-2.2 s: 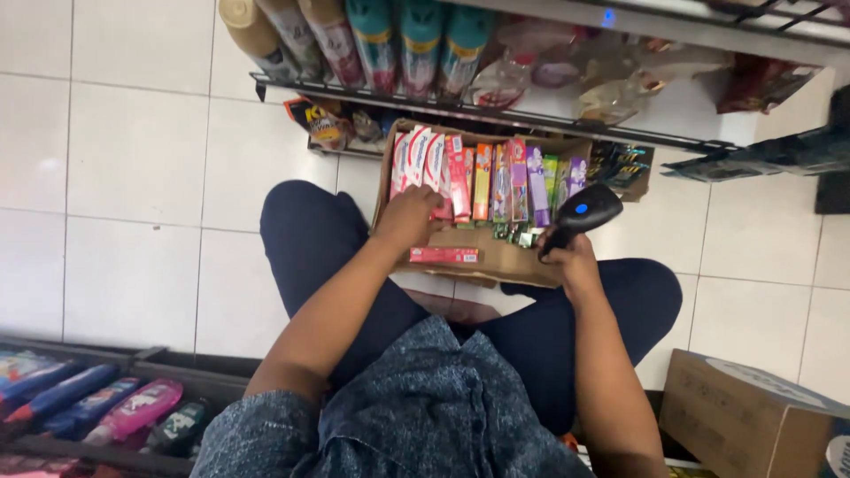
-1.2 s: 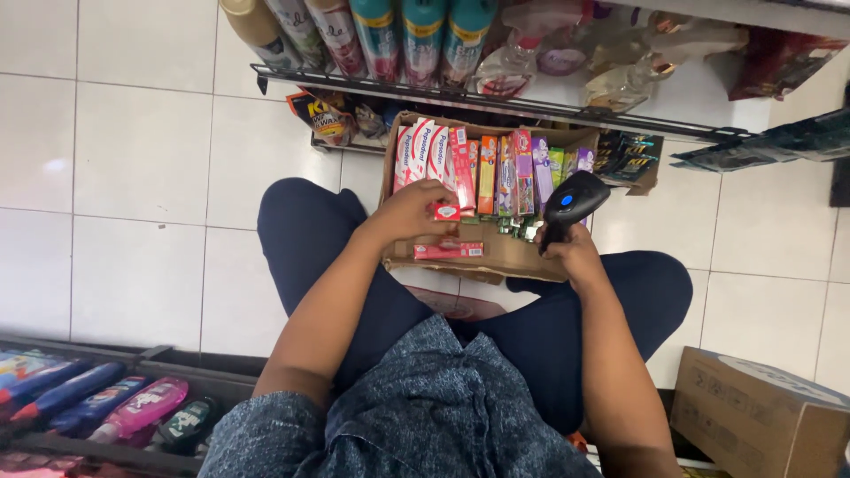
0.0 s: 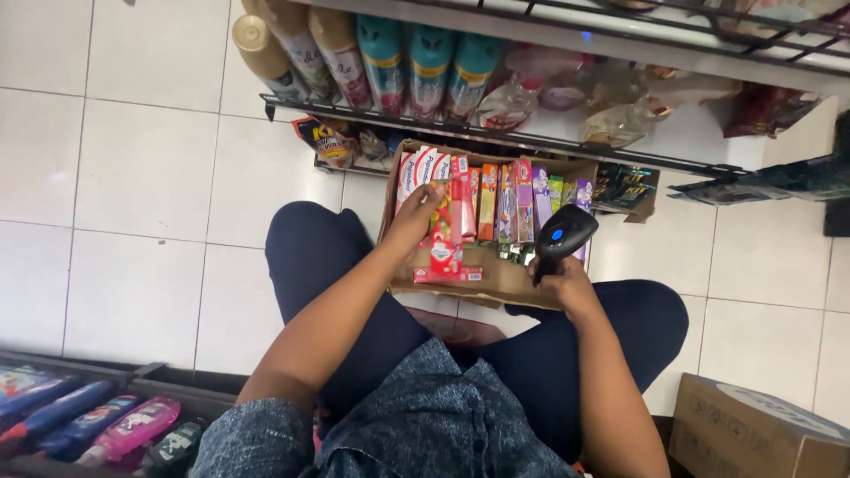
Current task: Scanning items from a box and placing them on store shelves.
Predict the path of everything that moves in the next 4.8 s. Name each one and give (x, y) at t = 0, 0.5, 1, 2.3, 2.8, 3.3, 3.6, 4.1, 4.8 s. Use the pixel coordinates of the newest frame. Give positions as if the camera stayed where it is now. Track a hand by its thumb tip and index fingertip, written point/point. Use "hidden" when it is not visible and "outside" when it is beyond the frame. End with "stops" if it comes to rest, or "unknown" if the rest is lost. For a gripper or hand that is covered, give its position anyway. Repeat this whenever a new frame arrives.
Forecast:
black handheld barcode scanner: (562, 238) (536, 229) (538, 204) (509, 193) (477, 210) (474, 226) (493, 213) (504, 214) (494, 219)
red and yellow kids' toothpaste box: (442, 231) (432, 231) (414, 194) (430, 169) (421, 152) (426, 158) (443, 171) (453, 175) (437, 152)
left hand: (440, 190)/(446, 196) (437, 187)/(455, 204) (432, 169)/(443, 180) (414, 141)/(442, 150) (418, 149)/(420, 149) (425, 157)/(424, 148) (448, 171)/(455, 166) (428, 184)/(442, 153) (420, 149)/(436, 138)
right hand: (542, 286)/(536, 264) (527, 272)/(518, 249) (526, 255)/(515, 235) (487, 228)/(501, 204) (488, 240)/(492, 205) (490, 243)/(484, 211) (503, 231)/(503, 200) (507, 227)/(513, 202) (503, 233)/(505, 209)

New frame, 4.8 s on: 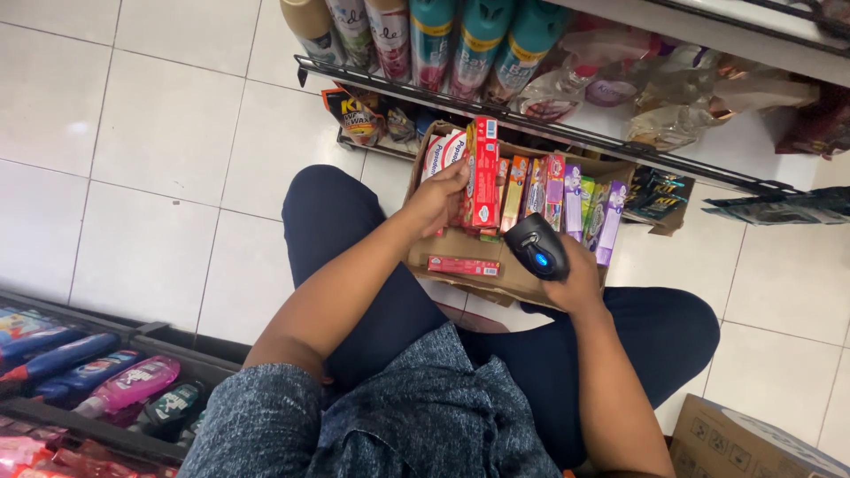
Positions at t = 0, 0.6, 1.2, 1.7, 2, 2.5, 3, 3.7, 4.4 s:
black handheld barcode scanner: (537, 248) (549, 235) (551, 234) (550, 222) (524, 215) (489, 197) (483, 199) (496, 184) (496, 184)
red and yellow kids' toothpaste box: (483, 173) (487, 199) (488, 200) (481, 197) (470, 189) (462, 198) (467, 202) (488, 203) (499, 211)
left hand: (467, 168)/(484, 158) (489, 190)/(479, 181) (490, 193)/(478, 181) (493, 198)/(472, 176) (481, 202)/(463, 171) (473, 204)/(474, 191) (463, 189)/(463, 192) (478, 215)/(478, 189) (485, 228)/(490, 203)
right hand: (543, 262)/(548, 239) (556, 259)/(559, 235) (557, 259)/(561, 232) (548, 254)/(561, 226) (522, 255)/(540, 216) (490, 226)/(507, 205) (488, 234)/(516, 203) (497, 224)/(494, 225) (498, 238)/(509, 218)

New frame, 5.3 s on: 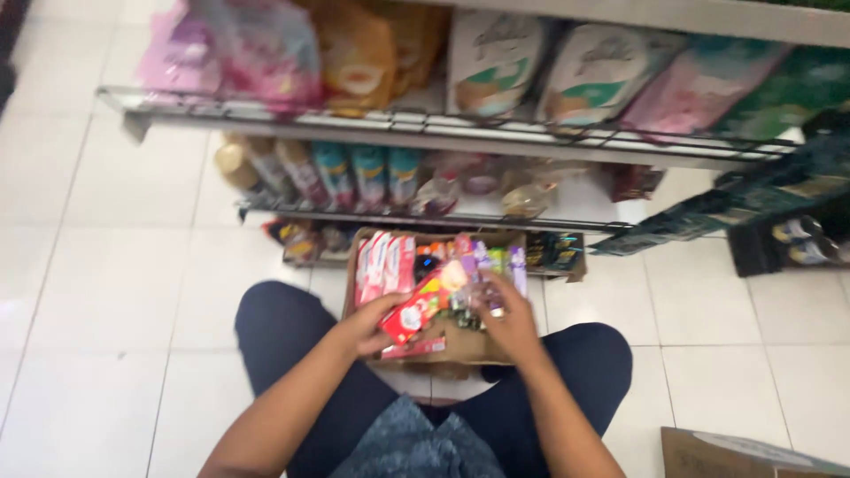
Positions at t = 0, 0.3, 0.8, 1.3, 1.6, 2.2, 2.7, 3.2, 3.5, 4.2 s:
red and yellow kids' toothpaste box: (428, 301) (450, 327) (512, 330) (636, 307) outside hidden hidden hidden hidden hidden
left hand: (406, 295)/(425, 305) (429, 303)/(455, 320) (439, 342)/(474, 309) (589, 270)/(612, 269) (687, 192)/(720, 148) (547, 194)/(561, 170) (519, 192)/(531, 174) (507, 204)/(519, 185) (492, 213)/(504, 197) (411, 313)/(409, 305)
right hand: (471, 305)/(477, 272) (487, 339)/(491, 283) (558, 350)/(567, 296) (685, 378)/(698, 322) outside unknown

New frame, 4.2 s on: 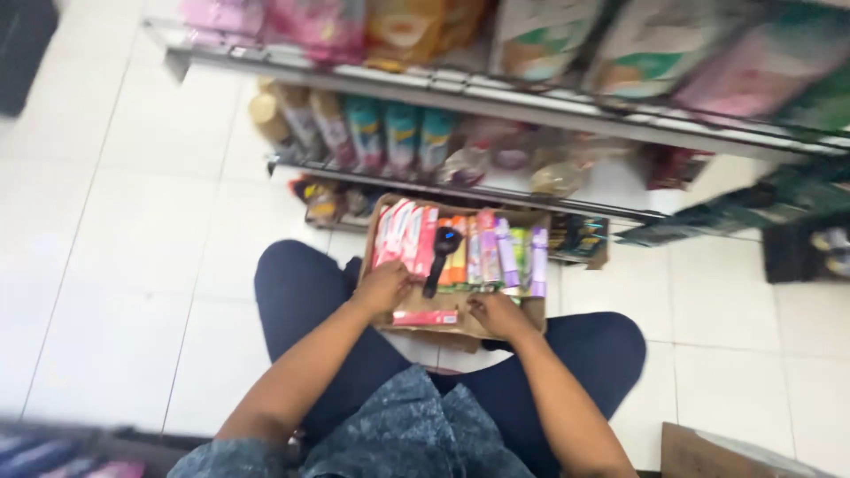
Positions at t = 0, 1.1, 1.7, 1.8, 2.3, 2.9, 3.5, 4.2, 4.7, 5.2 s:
pink kids' toothpaste box: (425, 317) (425, 317) (425, 317) (425, 317) (425, 317) (425, 317) (425, 317) (421, 313) (414, 313) (440, 288)
left hand: (409, 288)/(408, 280) (404, 255)/(393, 227) (403, 251)/(396, 227) (403, 251)/(396, 228) (400, 251)/(393, 227) (416, 269)/(413, 256) (400, 255)/(405, 245) (361, 235)/(355, 227) (361, 240)/(362, 235) (357, 230)/(346, 224)
right hand: (468, 308)/(469, 301) (457, 317)/(453, 302) (463, 306)/(457, 303) (463, 309)/(455, 304) (455, 304)/(452, 303) (447, 310)/(448, 305) (432, 306)/(430, 307) (435, 321)/(443, 313) (428, 317)/(444, 307) (456, 299)/(461, 304)

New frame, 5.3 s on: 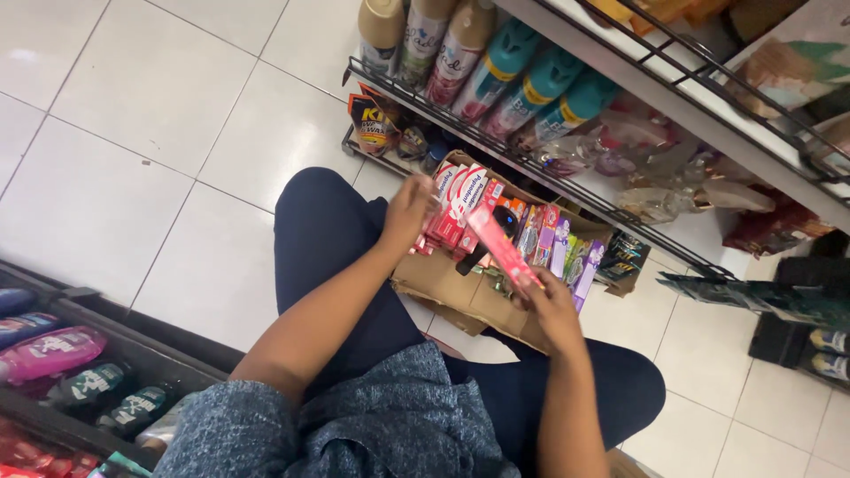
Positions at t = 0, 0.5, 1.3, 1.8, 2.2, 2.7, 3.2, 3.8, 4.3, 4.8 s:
black handheld barcode scanner: (499, 226) (499, 226) (500, 237) (547, 273) (505, 284) (509, 288) (504, 290) (536, 251) (513, 220) (522, 209)
pink kids' toothpaste box: (503, 250) (443, 203) (461, 208) (464, 216) (455, 208) (467, 209) (471, 209) (471, 212) (473, 215) (501, 232)
left hand: (430, 182)/(430, 179) (460, 198)/(456, 182) (464, 201)/(470, 193) (472, 208)/(473, 200) (461, 193)/(466, 197) (455, 186)/(468, 190) (476, 209)/(463, 185) (472, 205)/(466, 189) (462, 200)/(477, 200) (485, 216)/(486, 199)
right hand: (518, 280)/(511, 280) (488, 269)/(481, 267) (492, 245)/(496, 255) (533, 293)/(550, 280) (506, 305)/(517, 282) (521, 310)/(524, 285) (523, 309)/(519, 283) (522, 260)/(528, 260) (500, 258)/(526, 233) (506, 266)/(491, 256)

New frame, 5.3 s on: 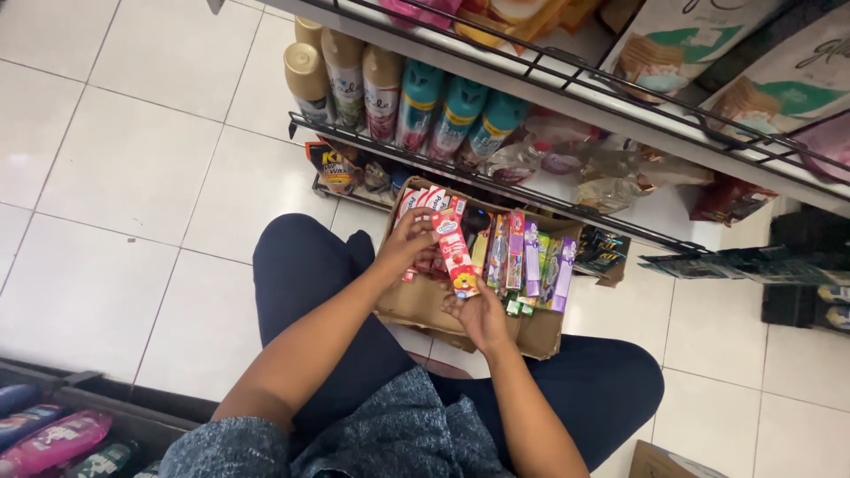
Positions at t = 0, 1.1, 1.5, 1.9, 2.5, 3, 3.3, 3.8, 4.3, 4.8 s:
pink kids' toothpaste box: (456, 254) (572, 290) (632, 317) outside hidden hidden hidden hidden hidden hidden
left hand: (437, 235)/(434, 214) (525, 276)/(518, 263) (546, 256)/(540, 245) (532, 181)/(529, 180) (494, 143)/(496, 144) (454, 126)/(460, 130) (456, 131)/(461, 136) (451, 131)/(452, 133) (454, 134)/(459, 137) (447, 136)/(452, 140)
right hand: (480, 278)/(456, 273) (595, 355)/(619, 311) (661, 383)/(683, 344) outside unknown

